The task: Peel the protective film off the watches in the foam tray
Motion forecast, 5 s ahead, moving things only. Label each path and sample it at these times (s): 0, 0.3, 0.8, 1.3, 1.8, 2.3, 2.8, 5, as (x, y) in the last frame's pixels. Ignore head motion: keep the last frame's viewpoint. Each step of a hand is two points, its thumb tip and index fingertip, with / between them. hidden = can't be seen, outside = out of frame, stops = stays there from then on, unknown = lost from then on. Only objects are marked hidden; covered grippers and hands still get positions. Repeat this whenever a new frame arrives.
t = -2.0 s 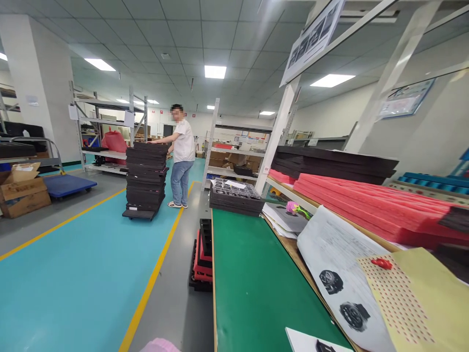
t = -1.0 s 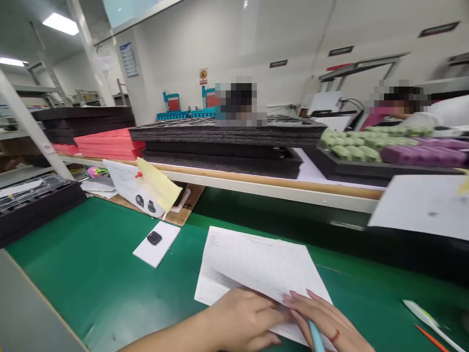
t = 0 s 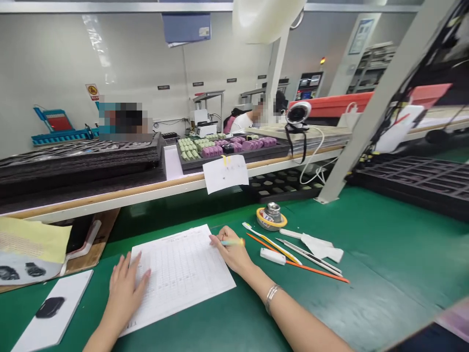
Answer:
white printed form sheets: (180, 274) (183, 277) (180, 277) (181, 275) (181, 275) (181, 275) (181, 275) (201, 262)
light blue and yellow pen: (232, 242) (226, 227) (227, 238) (232, 239) (230, 238) (228, 242) (275, 228) (279, 240)
left hand: (145, 271)/(138, 253) (153, 277)/(144, 260) stops
right hand: (213, 233)/(213, 242) (217, 227)/(218, 222) (220, 225)/(224, 216) (225, 224)/(225, 212) (222, 229)/(223, 214) (219, 233)/(214, 223) (269, 228)/(269, 220) (209, 253)/(220, 252)

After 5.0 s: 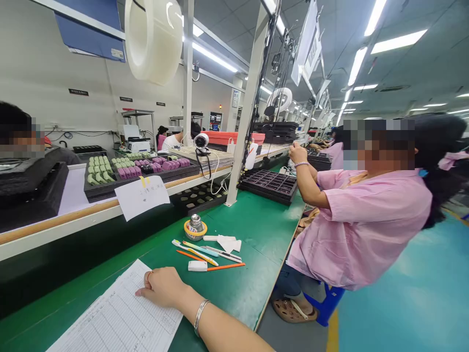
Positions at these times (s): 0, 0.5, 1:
white printed form sheets: (121, 318) outside outside
right hand: (136, 297)/(151, 289) (136, 311)/(134, 265) (111, 346)/(140, 319)

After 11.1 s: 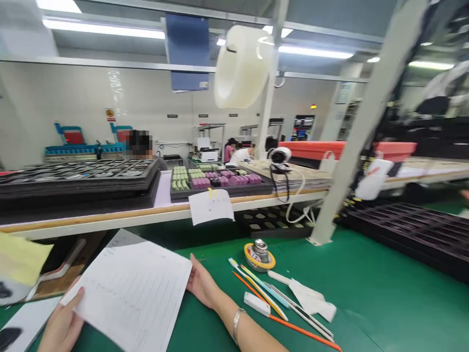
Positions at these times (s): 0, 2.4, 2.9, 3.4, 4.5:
white printed form sheets: (132, 291) (84, 179) (90, 176) outside (102, 191)
left hand: (87, 289)/(82, 273) (76, 176)/(81, 176) (95, 182)/(101, 183) outside (104, 201)/(118, 186)

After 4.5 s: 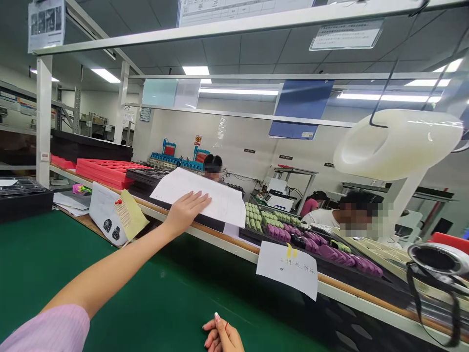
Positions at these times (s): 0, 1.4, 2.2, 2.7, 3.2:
white printed form sheets: (199, 198) (204, 213) (183, 197) hidden hidden
left hand: (197, 205)/(210, 199) (189, 235)/(206, 224) (185, 223)/(191, 212) unknown

